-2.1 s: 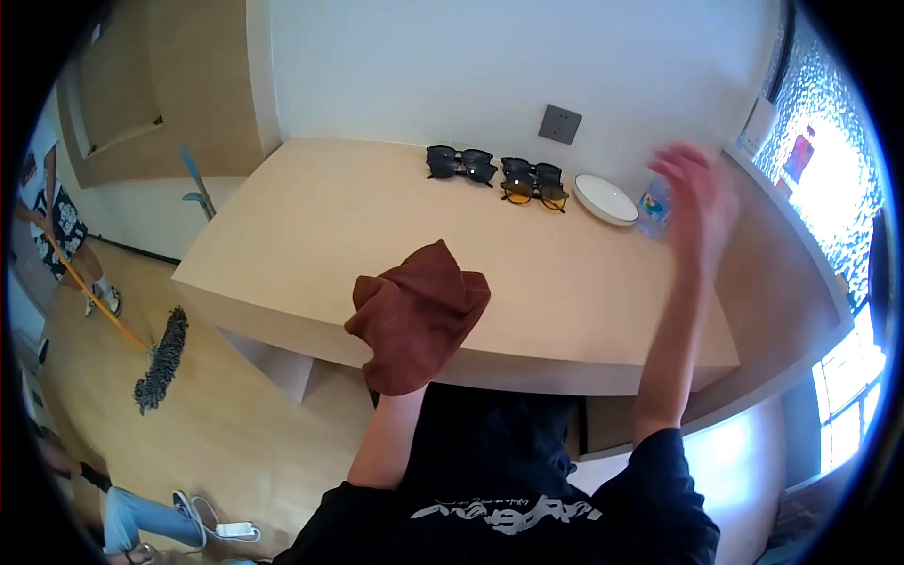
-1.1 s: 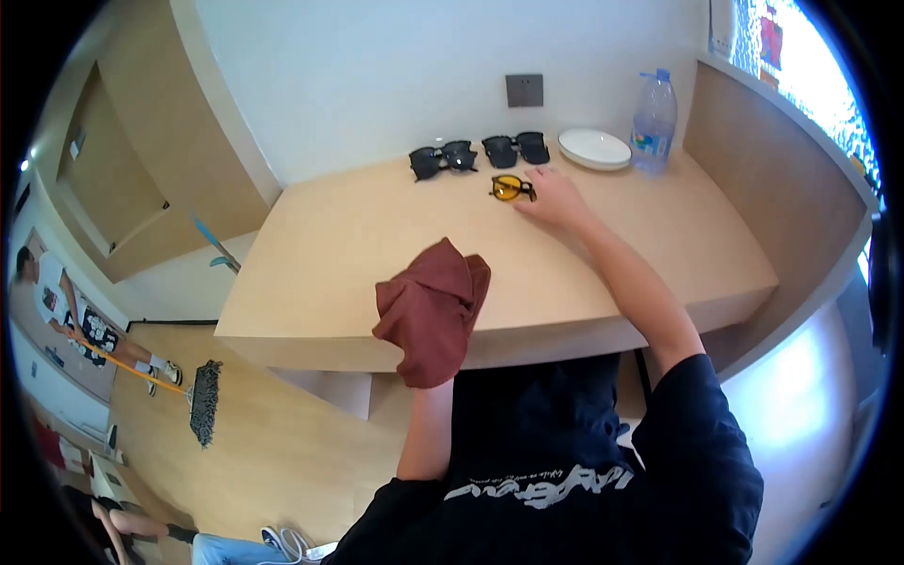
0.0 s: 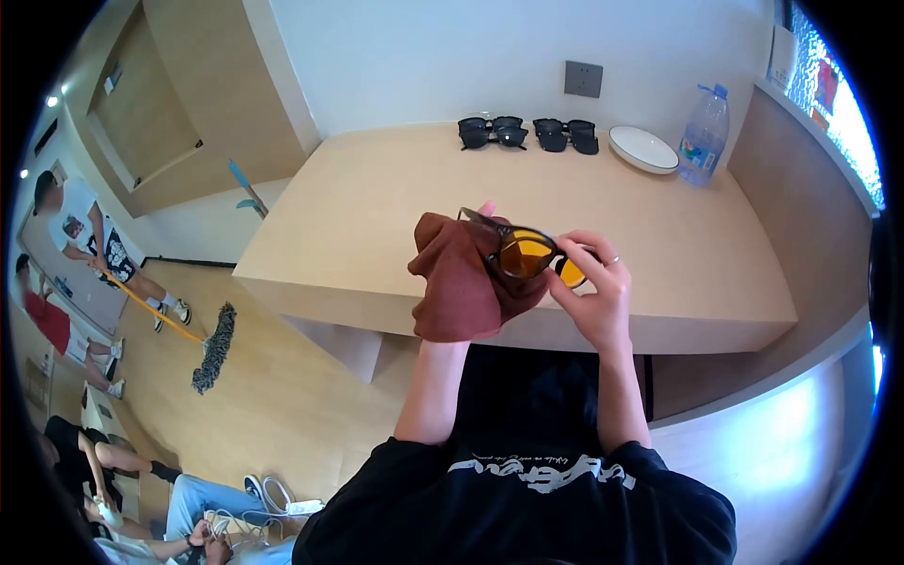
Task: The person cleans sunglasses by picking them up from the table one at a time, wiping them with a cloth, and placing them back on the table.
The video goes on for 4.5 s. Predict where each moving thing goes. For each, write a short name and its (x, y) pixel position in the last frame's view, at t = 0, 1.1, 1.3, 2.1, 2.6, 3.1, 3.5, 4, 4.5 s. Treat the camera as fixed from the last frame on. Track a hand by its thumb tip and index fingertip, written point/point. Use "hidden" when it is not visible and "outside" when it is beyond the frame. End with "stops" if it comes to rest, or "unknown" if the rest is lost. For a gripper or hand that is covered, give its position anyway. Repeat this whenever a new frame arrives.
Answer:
reddish-brown cloth: (466, 278) (467, 269) (465, 265) (465, 287) (552, 276) (454, 244) (448, 287) (461, 267) (468, 261)
yellow-lens sunglasses: (552, 257) (545, 336) (549, 313) (523, 266) (445, 281) (481, 303) (478, 243) (486, 249) (493, 248)
left hand: (528, 248)/(501, 250) (463, 235)/(477, 250) (471, 248)/(481, 253) (495, 243)/(488, 237) (534, 248)/(529, 253) (494, 248)/(492, 241) (458, 238)/(468, 213) (420, 236)/(465, 227) (438, 234)/(486, 218)
right hand: (554, 271)/(555, 242) (564, 328)/(568, 318) (557, 323)/(558, 300) (526, 281)/(536, 258) (462, 285)/(462, 267) (500, 294)/(493, 265) (503, 242)/(490, 211) (519, 274)/(517, 225) (526, 277)/(528, 229)

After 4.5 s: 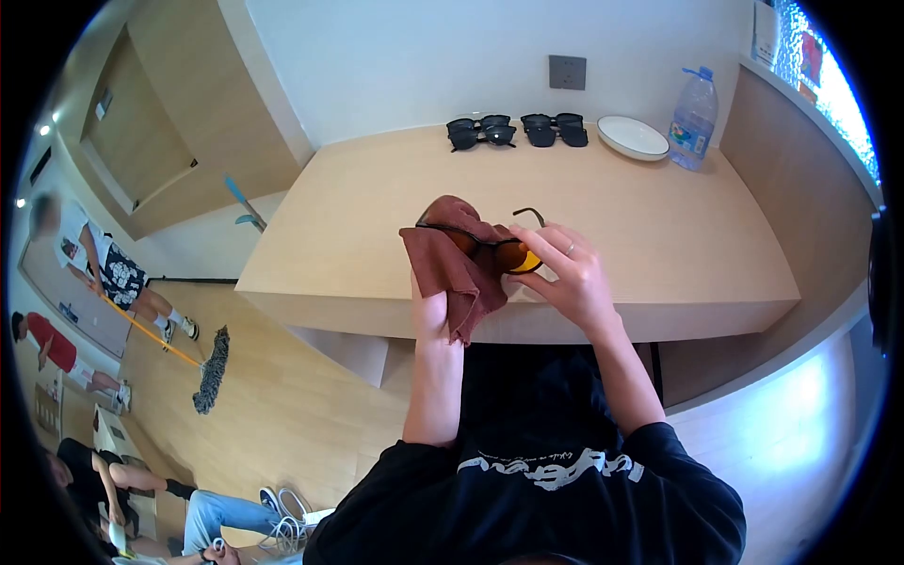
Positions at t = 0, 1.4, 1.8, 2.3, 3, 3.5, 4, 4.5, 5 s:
reddish-brown cloth: (458, 266) (487, 265) (519, 310) (516, 317) (508, 308) (501, 301) (477, 257) (483, 287) (451, 271)
yellow-lens sunglasses: (484, 249) (444, 240) (458, 241) (462, 243) (469, 231) (452, 233) (484, 329) (521, 261) (558, 272)
left hand: (426, 241)/(472, 221) (485, 255)/(488, 245) (494, 242)/(496, 236) (507, 249)/(504, 247) (500, 255)/(496, 245) (472, 253)/(494, 244) (438, 235)/(481, 224) (464, 306)/(477, 234) (446, 261)/(467, 249)
right hand: (518, 275)/(516, 229) (519, 260)/(495, 216) (471, 254)/(470, 225) (471, 244)/(472, 236) (481, 243)/(485, 247) (457, 249)/(471, 251) (493, 339)/(498, 330) (523, 264)/(527, 254) (555, 279)/(558, 252)

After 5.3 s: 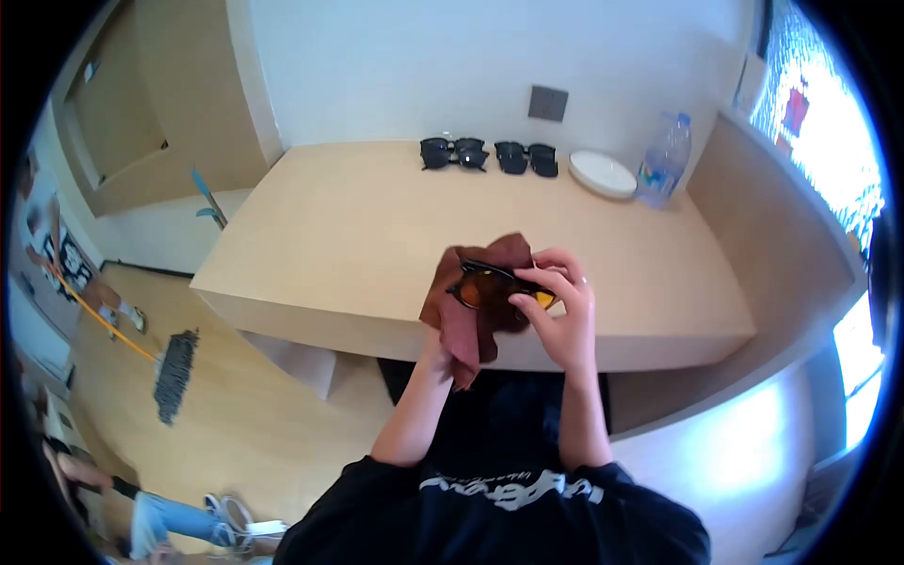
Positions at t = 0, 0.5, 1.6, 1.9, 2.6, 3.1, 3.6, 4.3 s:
reddish-brown cloth: (470, 308) (371, 282) (391, 281) (389, 280) (416, 268) (462, 272) (471, 296) (439, 309)
yellow-lens sunglasses: (510, 287) (478, 232) (443, 166) (435, 164) (445, 165) stops
black sunglasses with gold chain arms: (528, 164) (528, 164) (528, 164) (528, 164) (522, 159) (533, 151) (537, 283) (514, 306)
left hand: (472, 300)/(504, 268) (353, 294)/(377, 262) (358, 301)/(389, 260) (353, 312)/(388, 259) (422, 268)/(419, 262) (517, 265)/(490, 255) (549, 269)/(527, 265) (522, 318)/(511, 275)
right hand: (514, 295)/(526, 264) (531, 231)/(537, 213) (472, 132)/(489, 146) (467, 129)/(483, 145) (529, 177)/(540, 156) (542, 179)/(552, 149) (550, 314)/(573, 270) (531, 327)/(536, 292)

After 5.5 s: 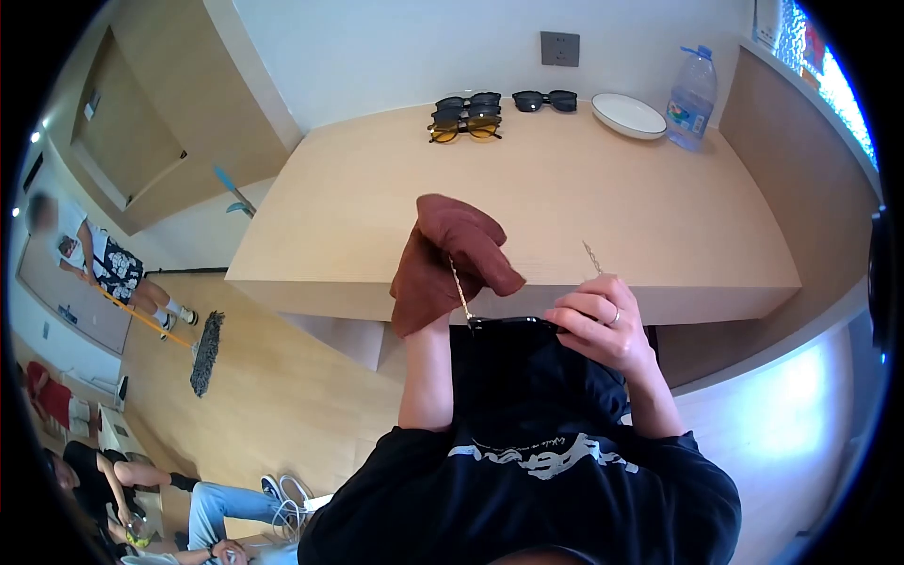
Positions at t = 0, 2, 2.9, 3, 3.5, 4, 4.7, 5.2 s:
reddish-brown cloth: (449, 260) (454, 276) (454, 285) (455, 284) (452, 282) (474, 291) (476, 285) (500, 293)
black sunglasses with gold chain arms: (540, 326) (538, 216) (502, 226) (504, 227) (492, 237) (460, 213) (455, 210) (504, 209)
left hand: (502, 250)/(472, 225) (483, 229)/(487, 224) (502, 244)/(481, 212) (501, 240)/(483, 211) (452, 217)/(473, 214) (481, 233)/(502, 221) (493, 235)/(497, 217) (534, 247)/(541, 249)
right hand: (565, 326)/(551, 315) (539, 244)/(545, 199) (535, 256)/(507, 208) (535, 258)/(508, 207) (538, 269)/(537, 222) (505, 260)/(501, 200) (512, 268)/(522, 192) (536, 240)/(541, 199)

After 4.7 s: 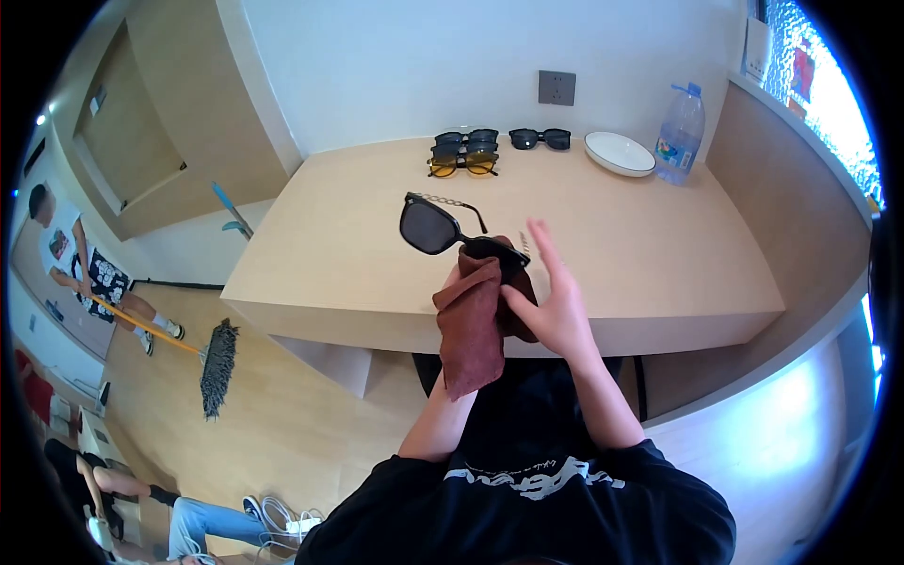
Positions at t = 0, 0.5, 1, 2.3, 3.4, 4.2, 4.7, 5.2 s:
reddish-brown cloth: (476, 311) (498, 318) (481, 304) (474, 284) (464, 276) (471, 278) (507, 274) (494, 266)
black sunglasses with gold chain arms: (460, 240) (506, 240) (527, 240) (544, 152) (459, 190) stops
black sunglasses with black arms: (540, 138) (540, 138) (540, 138) (540, 138) (540, 138) (551, 151) (575, 141) (563, 266)
left hand: (494, 265)/(497, 248) (532, 276)/(537, 278) (491, 271)/(488, 253) (497, 274)/(484, 251) (494, 266)/(468, 245) (505, 276)/(479, 246) (537, 270)/(519, 245) (517, 221)/(538, 211)
right hand: (508, 296)/(521, 225) (533, 270)/(538, 232) (555, 251)/(544, 231) (562, 146)/(556, 142) (477, 173)/(478, 157) (545, 158)/(552, 146) (567, 144)/(569, 147) (579, 278)/(575, 254)

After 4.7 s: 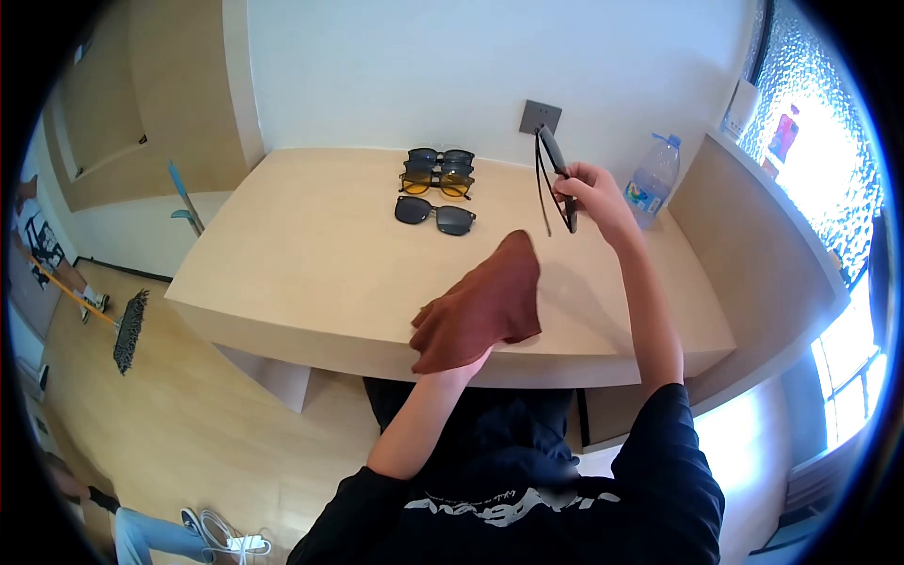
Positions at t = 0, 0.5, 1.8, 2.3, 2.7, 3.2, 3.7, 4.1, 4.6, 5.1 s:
reddish-brown cloth: (482, 307) (484, 303) (493, 325) (493, 345) (474, 318) (462, 347) (453, 367) (477, 328) (460, 328) (449, 357)
black sunglasses with black arms: (561, 179) (548, 308) (534, 416) (537, 363) (524, 409) (527, 361) (527, 354) (459, 408) (475, 398) (520, 332)
left hand: (514, 306)/(495, 278) (513, 260)/(534, 251) (514, 317)/(503, 305) (497, 368)/(495, 341) (475, 296)/(470, 297) (502, 339)/(490, 332) (502, 345)/(487, 321) (486, 320)/(509, 324) (486, 322)/(485, 325) (506, 332)/(491, 325)
right hand: (559, 184)/(559, 186) (564, 320)/(564, 297) (544, 430)/(557, 413) (540, 378)/(550, 372) (532, 418)/(541, 405) (539, 365)/(533, 368) (540, 357)/(539, 355) (479, 424)/(499, 393) (491, 418)/(510, 393) (538, 343)/(554, 344)

